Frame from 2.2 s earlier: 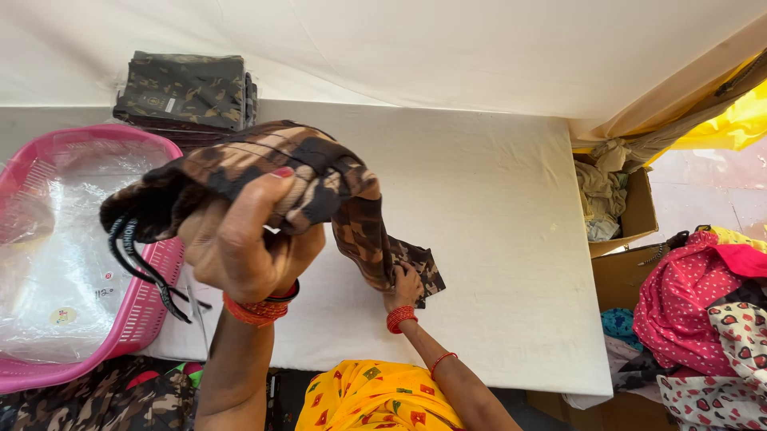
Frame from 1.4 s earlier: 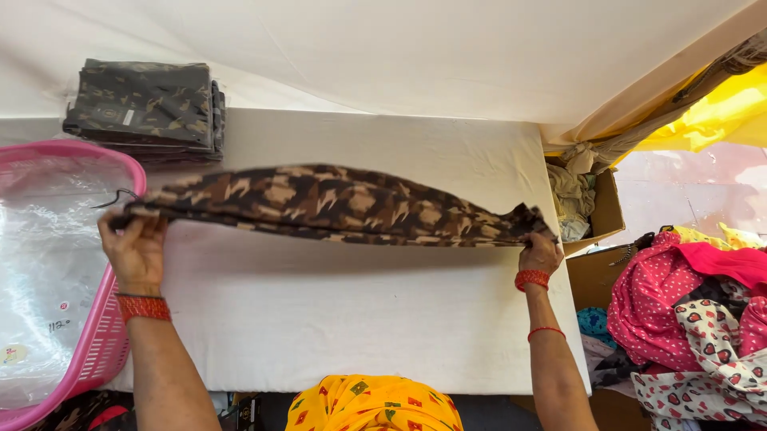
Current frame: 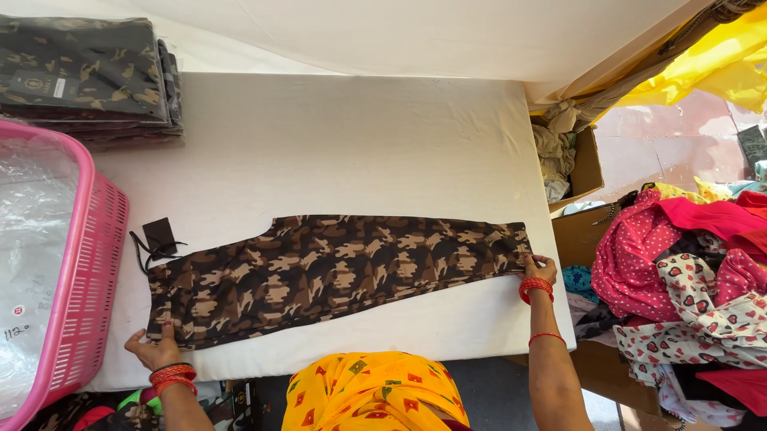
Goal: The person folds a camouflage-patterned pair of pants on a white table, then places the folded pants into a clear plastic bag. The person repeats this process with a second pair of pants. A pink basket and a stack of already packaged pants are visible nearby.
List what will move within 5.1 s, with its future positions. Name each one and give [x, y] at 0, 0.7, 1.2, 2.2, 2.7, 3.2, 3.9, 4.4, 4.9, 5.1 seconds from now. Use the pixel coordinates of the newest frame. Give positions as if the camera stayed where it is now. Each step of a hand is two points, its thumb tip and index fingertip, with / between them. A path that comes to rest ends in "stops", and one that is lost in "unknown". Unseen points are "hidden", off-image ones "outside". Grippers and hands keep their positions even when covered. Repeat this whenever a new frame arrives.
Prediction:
brown camouflage pants: [330, 269] [334, 267] [331, 270] [304, 252] [305, 252] [301, 240] stops
left hand: [172, 325]/[142, 329] [188, 322]/[156, 334] [149, 236]/[143, 228] [178, 332]/[160, 335] [168, 334]/[153, 340] [341, 292]/[330, 265] [311, 279]/[267, 256] [268, 271]/[248, 253] [209, 273]/[197, 252] [262, 270]/[244, 253]
right hand: [524, 253]/[534, 253] [531, 249]/[528, 255] [548, 186]/[547, 186] [519, 238]/[525, 253] [530, 253]/[537, 256] [359, 302]/[362, 268] [519, 230]/[546, 216] [481, 244]/[505, 226] [489, 241]/[515, 232] [416, 251]/[441, 235]

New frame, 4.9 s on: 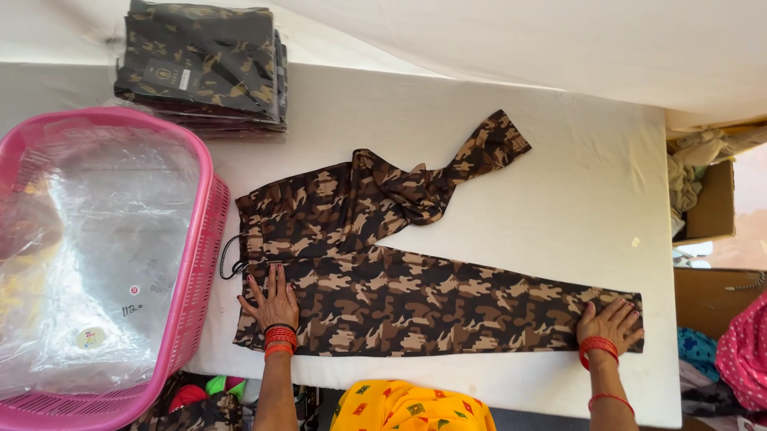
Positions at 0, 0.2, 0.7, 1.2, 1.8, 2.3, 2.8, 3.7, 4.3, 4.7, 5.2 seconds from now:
brown camouflage pants: [383, 269] [383, 269] [383, 269] [383, 269] [383, 269] [364, 262] [360, 250] [416, 300] [412, 313] stops
left hand: [288, 286]/[280, 264] [338, 294]/[323, 273] [285, 300]/[271, 277] [381, 309]/[358, 287] [277, 320]/[265, 311] [270, 212]/[274, 180] [254, 197]/[254, 192] [247, 326]/[251, 310] [249, 350]/[257, 334] [246, 337]/[235, 334] [326, 289]/[336, 276]
right hand: [588, 302]/[622, 296] [501, 300]/[534, 288] [574, 298]/[602, 279] [499, 314]/[530, 295] [631, 304]/[664, 299] [507, 182]/[504, 158] [521, 143]/[517, 139] [626, 299]/[627, 287] [635, 366]/[628, 344] [630, 340]/[643, 334] [609, 315]/[600, 294]

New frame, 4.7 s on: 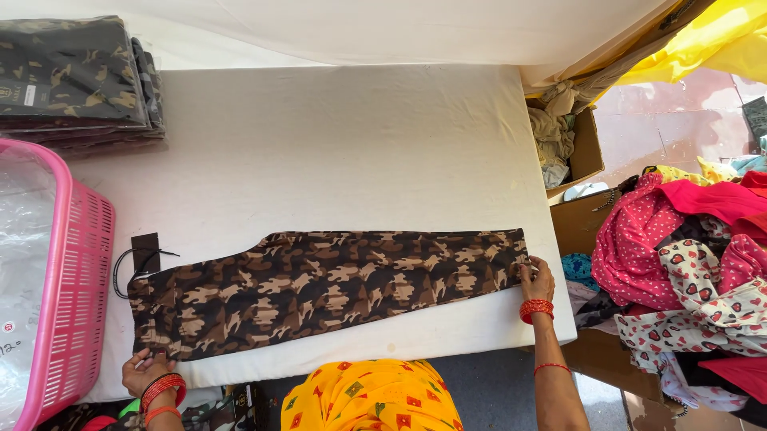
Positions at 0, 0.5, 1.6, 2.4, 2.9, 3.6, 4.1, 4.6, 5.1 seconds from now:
left hand: [161, 351]/[149, 350] [236, 279]/[245, 264] [261, 231]/[262, 227] [254, 293]/[232, 273] [254, 299]/[230, 280] [221, 280]/[197, 263] [263, 316]/[246, 292] [240, 312]/[220, 294] [305, 298]/[299, 279]
right hand: [523, 265]/[532, 257] [502, 247]/[493, 231] [506, 224]/[510, 223] [513, 248]/[528, 233] [486, 237]/[513, 222] [503, 235]/[524, 219] [454, 262]/[475, 240] [509, 254]/[537, 244] [503, 256]/[521, 262]

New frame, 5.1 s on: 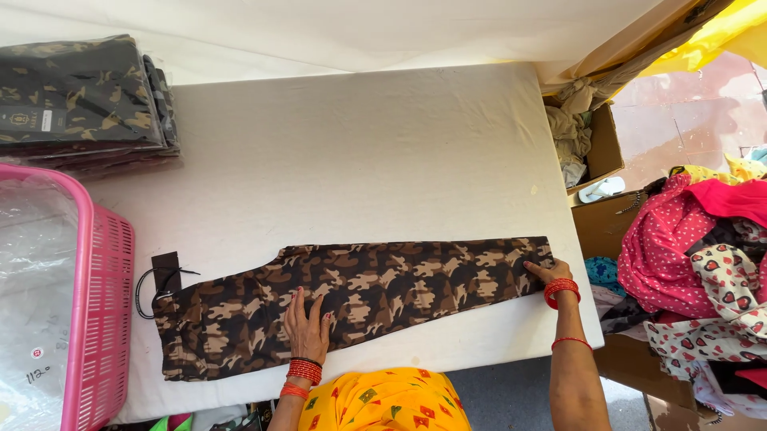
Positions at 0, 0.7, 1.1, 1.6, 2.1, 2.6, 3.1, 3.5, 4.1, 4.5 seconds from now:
brown camouflage pants: [348, 296] [371, 295] [402, 290] [399, 288] [394, 290] stops
left hand: [327, 315]/[320, 296] [398, 321]/[399, 303] [420, 320]/[423, 306] [332, 250]/[333, 229] [327, 255]/[335, 252] [342, 276]/[340, 266] [373, 277]/[365, 247] [373, 278]/[364, 248] [380, 282]/[364, 250] [382, 282]/[364, 251]
right hand: [525, 263]/[543, 267] [557, 248]/[570, 254] [592, 251]/[604, 256] [558, 251]/[566, 239] [424, 245]/[414, 235] [417, 257]/[406, 241] [398, 274]/[397, 243] [493, 240]/[504, 216] [577, 260]/[582, 266] [577, 256]/[583, 260]

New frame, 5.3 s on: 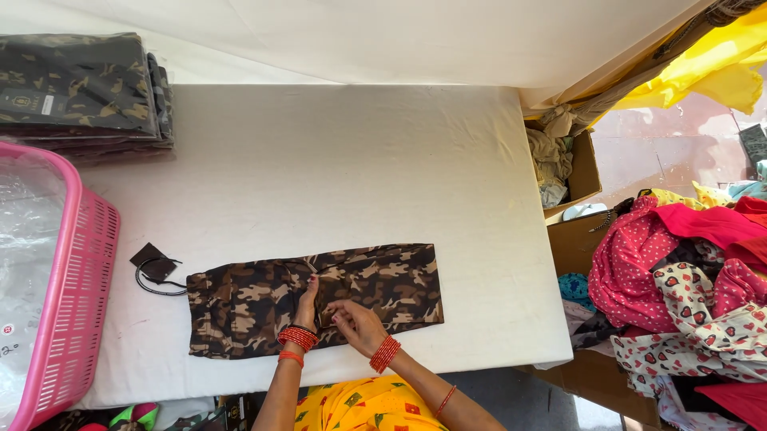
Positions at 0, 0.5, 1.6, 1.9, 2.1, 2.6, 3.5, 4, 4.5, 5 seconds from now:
brown camouflage pants: [318, 299] [308, 298] [314, 300] [326, 299] [348, 298] [316, 297] [303, 296] [303, 297] [303, 297] [310, 294]
left hand: [305, 277]/[312, 276] [314, 291]/[309, 279] [329, 279]/[320, 258] [340, 278]/[331, 257] [363, 280]/[358, 258] [346, 324]/[357, 317] [296, 330]/[294, 318] [262, 269]/[260, 247] [257, 299]/[244, 276] [271, 296]/[283, 290]
right hand: [337, 316]/[332, 303] [383, 313]/[388, 286] [423, 272]/[420, 269] [438, 268]/[435, 261] [450, 266]/[444, 258] [275, 283]/[286, 264] [300, 293]/[307, 263] [336, 268]/[359, 242] [353, 349]/[366, 314] [343, 354]/[341, 320]

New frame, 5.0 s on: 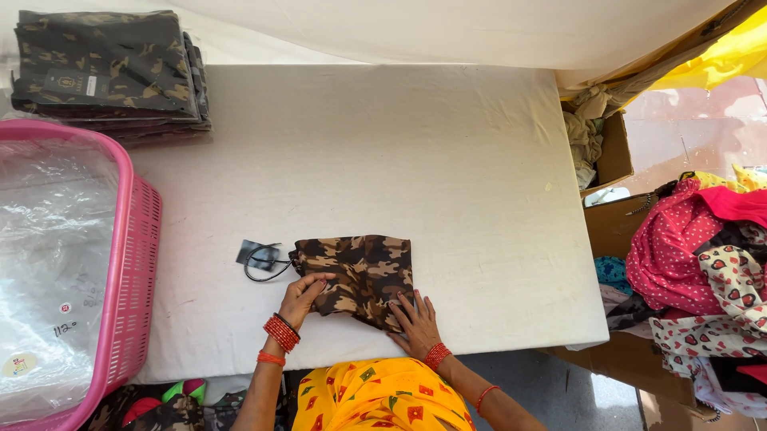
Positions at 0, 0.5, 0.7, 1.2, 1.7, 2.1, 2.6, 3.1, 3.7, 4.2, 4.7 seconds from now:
brown camouflage pants: [355, 280] [390, 327] [385, 289] [374, 243] [370, 246] [370, 246] [370, 246] [370, 246] [374, 253] [374, 248] [387, 232]
left hand: [321, 282]/[331, 276] [325, 350]/[333, 316] [329, 287]/[332, 292] [322, 241]/[305, 232] [366, 256]/[350, 230] [362, 240]/[363, 215] [325, 226]/[305, 211] [388, 241]/[391, 215] [335, 260]/[310, 261] [348, 243]/[338, 233] [403, 282]/[410, 277]
right hand: [388, 338]/[386, 306] [464, 314]/[460, 301] [442, 249]/[444, 253] [435, 202]/[445, 191] [425, 270]/[443, 251] [371, 231]/[375, 201] [406, 226]/[430, 202] [361, 329]/[347, 302] [410, 282]/[416, 255] [415, 269]/[407, 258] [430, 211]/[402, 218]

